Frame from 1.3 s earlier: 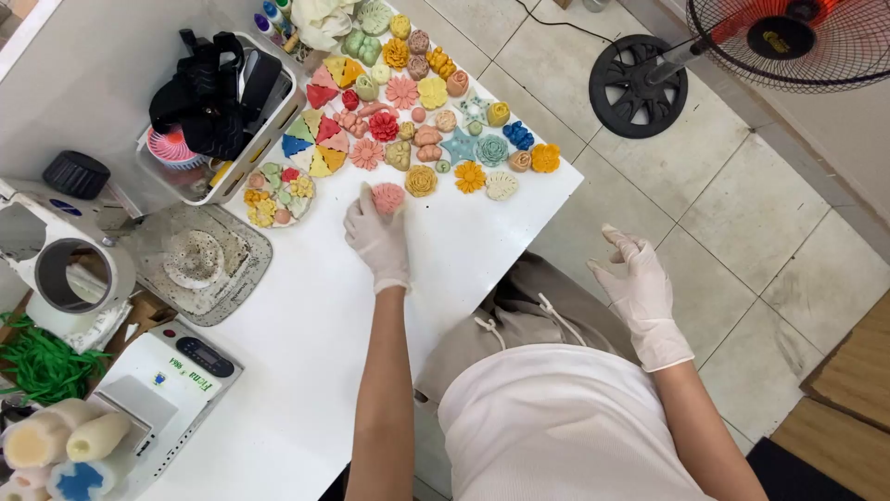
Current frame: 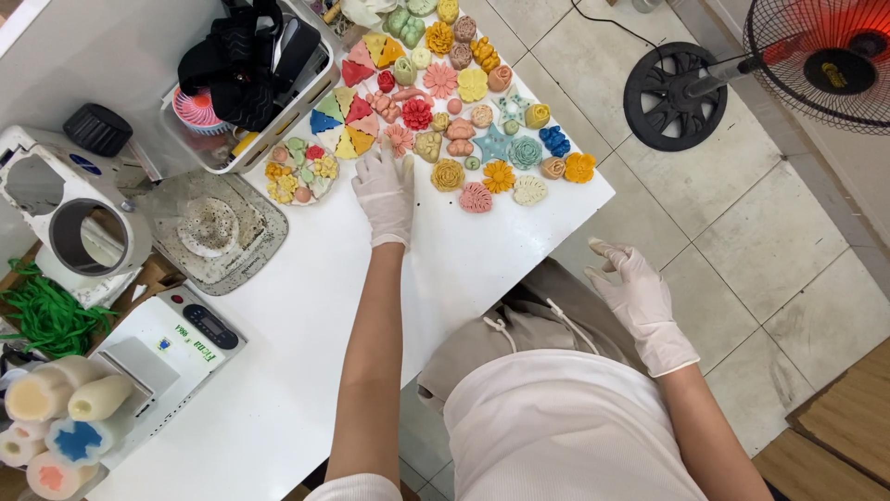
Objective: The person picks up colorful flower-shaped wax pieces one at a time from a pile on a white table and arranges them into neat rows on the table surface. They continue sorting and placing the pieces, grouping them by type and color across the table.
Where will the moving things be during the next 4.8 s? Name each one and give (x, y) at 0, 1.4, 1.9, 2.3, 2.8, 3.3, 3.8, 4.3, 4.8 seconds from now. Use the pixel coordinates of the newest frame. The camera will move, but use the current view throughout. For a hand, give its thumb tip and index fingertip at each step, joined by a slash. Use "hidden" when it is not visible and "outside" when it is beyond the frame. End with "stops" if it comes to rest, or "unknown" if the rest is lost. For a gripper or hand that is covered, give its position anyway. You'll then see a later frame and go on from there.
pink wax daisy: (398, 139) (520, 226) (511, 216) stops
left hand: (412, 161)/(383, 133) (519, 240)/(508, 213) (518, 236)/(501, 194) (491, 206)/(449, 200) (487, 212)/(451, 195) (473, 217)/(456, 223) (478, 247)/(476, 252) (472, 275)/(461, 266) (432, 273)/(400, 240)
right hand: (588, 277)/(591, 247) (580, 280)/(579, 263) (583, 279)/(582, 262) (511, 237)/(503, 239) (513, 227)/(504, 227) (513, 230)/(506, 223) (519, 241)/(507, 237) (542, 248)/(528, 241) (533, 253)/(519, 249)

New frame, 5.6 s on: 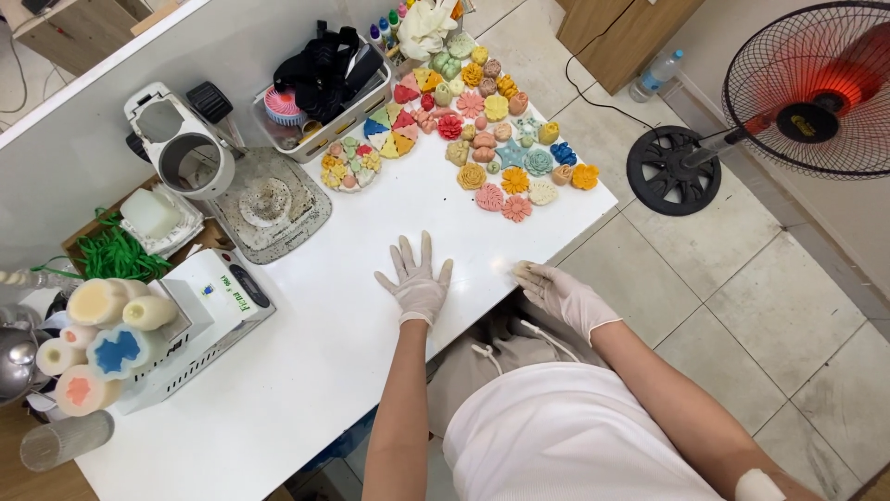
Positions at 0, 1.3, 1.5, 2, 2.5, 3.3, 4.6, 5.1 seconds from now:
orange broad-petaled wax flower: (585, 177) (585, 177) (585, 177) (544, 197) (557, 203) (570, 200) (574, 216) (574, 216)
white leaf-shaped wax piece: (542, 192) (542, 192) (542, 192) (542, 192) (542, 192) (542, 192) (562, 222) (554, 227)
small tan wax rose: (562, 175) (562, 175) (562, 175) (562, 175) (562, 175) (562, 175) (585, 175) (559, 189)
left hand: (451, 265)/(425, 234) (449, 269)/(422, 240) (456, 264)/(426, 235) (502, 246)/(481, 223) (502, 239)/(481, 217) (518, 230)/(499, 206) (566, 242)/(549, 206) (535, 248)/(509, 214)
right hand: (535, 267)/(522, 265) (549, 257)/(537, 254) (562, 247)/(547, 247) (549, 218)/(553, 176) (558, 218)/(555, 189) (563, 213)/(572, 175) (587, 187)/(590, 171) (563, 202)/(560, 185)

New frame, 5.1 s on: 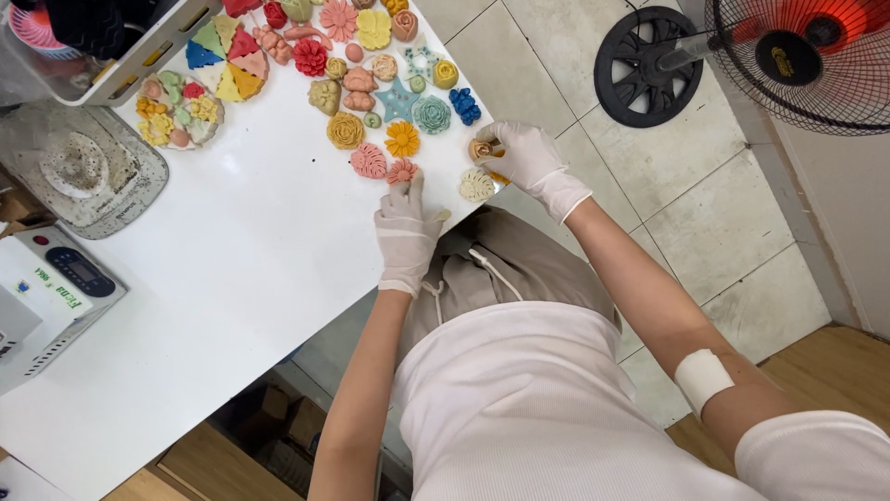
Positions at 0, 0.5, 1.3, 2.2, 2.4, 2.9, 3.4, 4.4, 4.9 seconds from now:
pink wax daisy: (403, 174) (403, 174) (403, 174) (403, 174) (403, 174) (403, 174) (403, 174) (399, 188) (431, 208)
small tan wax rose: (481, 149) (477, 158) (473, 160) (473, 160) (473, 160) (473, 160) (473, 160) (469, 169) (475, 174)
dark blue wax flower: (464, 106) (464, 106) (482, 132) (482, 135) (482, 136) (479, 136) (485, 145) stops
left hand: (447, 218)/(417, 174) (414, 199)/(377, 166) (455, 195)/(427, 155) (465, 167)/(466, 142) (460, 164)/(466, 140) (457, 165)/(464, 140) (406, 205)/(373, 191) (418, 206)/(383, 178) (443, 225)/(415, 193)
right hand: (484, 167)/(483, 142) (481, 173)/(479, 149) (485, 144)/(495, 109) (482, 145)/(493, 122) (482, 145)/(493, 122) (482, 145)/(492, 121) (506, 120)/(512, 111) (480, 185)/(460, 144) (513, 208)/(502, 162)

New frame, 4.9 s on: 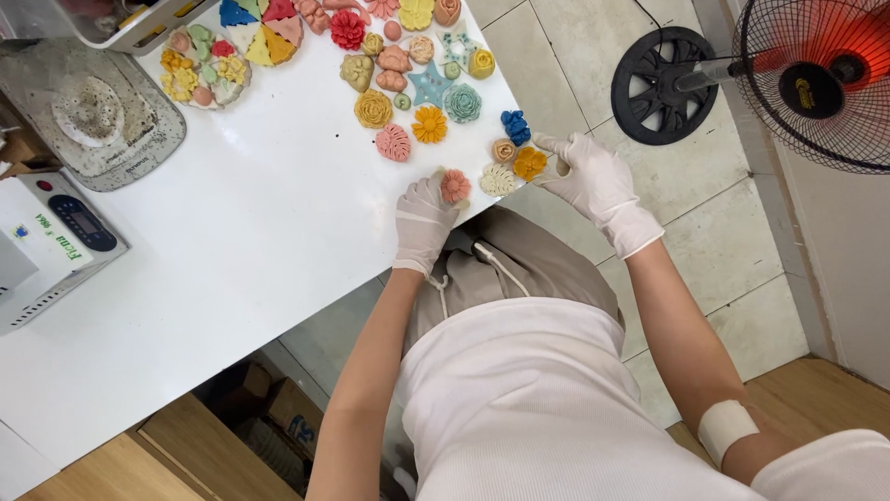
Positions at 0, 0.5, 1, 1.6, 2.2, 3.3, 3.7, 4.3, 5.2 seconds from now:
pink leaf-shaped wax piece: (394, 142) (394, 142) (398, 142) (435, 210) (446, 216) (437, 208) stops
pink wax daisy: (455, 185) (470, 201) stops
large yellow wax rose: (373, 109) (373, 109) (373, 109) (373, 109) (373, 109) (381, 118) (381, 122) (385, 127) (443, 149)
orange wax daisy: (430, 124) (430, 124) (430, 124) (430, 124) (430, 124) (426, 130) (427, 146) (422, 181) (421, 172)
left hand: (463, 205)/(440, 169) (474, 220)/(460, 181) (425, 152)/(369, 144) (452, 216)/(419, 200) (467, 227)/(431, 212) (403, 131)/(356, 107) (404, 140)/(358, 115) (397, 150)/(367, 117) (446, 165)/(431, 134)
right hand: (540, 189)/(534, 142) (541, 200)/(536, 154) (543, 208)/(542, 167) (541, 209)/(542, 173) (488, 212)/(467, 171) (449, 138)/(430, 121) (445, 164)/(433, 130) (443, 178)/(406, 158) (468, 149)/(444, 120)

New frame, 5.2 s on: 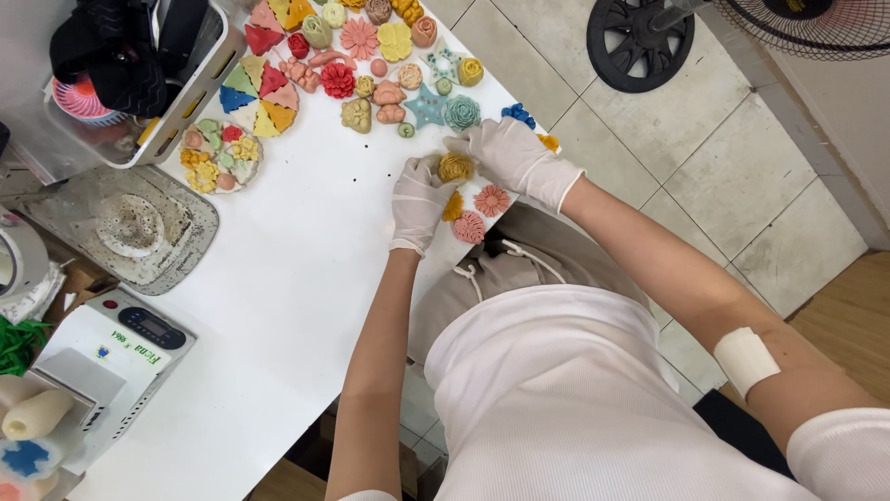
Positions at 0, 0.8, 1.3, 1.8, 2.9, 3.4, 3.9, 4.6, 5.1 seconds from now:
yellow wax rosebud: (470, 71) (470, 71) (461, 72) (476, 119) (486, 159) stops
left hand: (460, 182)/(438, 155) (430, 207)/(421, 194) (412, 199)/(406, 188) (408, 213)/(401, 202) (439, 196)/(435, 182) (411, 209)/(404, 198) stops
right hand: (479, 161)/(449, 140) (476, 171)/(448, 154) (469, 90)/(450, 50) (481, 123)/(472, 94) (537, 125)/(518, 108) (466, 66)/(447, 33) (456, 109)/(448, 93) (457, 144)/(476, 107) (463, 149)/(461, 99)

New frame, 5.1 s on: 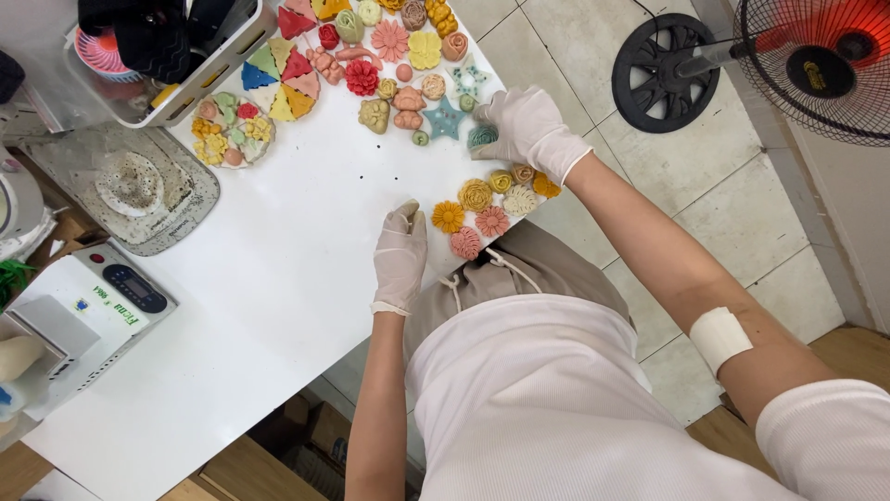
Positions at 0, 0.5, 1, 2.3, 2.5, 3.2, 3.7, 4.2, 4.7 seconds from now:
teal wax rose: (483, 139) (494, 144) (501, 144) stops
small green wax bud: (466, 103) (466, 103) (466, 103) (483, 163) stops
salmon wax rosebud: (455, 46) (455, 46) (455, 46) (455, 46) (455, 46) (486, 48) (517, 109) stops
speckled pale green wax star: (469, 78) (469, 78) (469, 78) (469, 78) (469, 78) (469, 78) (469, 78) (469, 78) (488, 84)
right hand: (482, 166)/(486, 116) (504, 156)/(490, 126) (477, 116)/(474, 95) (497, 156)/(481, 155) (490, 147)/(476, 146) (488, 63)/(490, 34) (529, 119)/(517, 93) (497, 75)/(488, 39) (494, 110)/(483, 72)

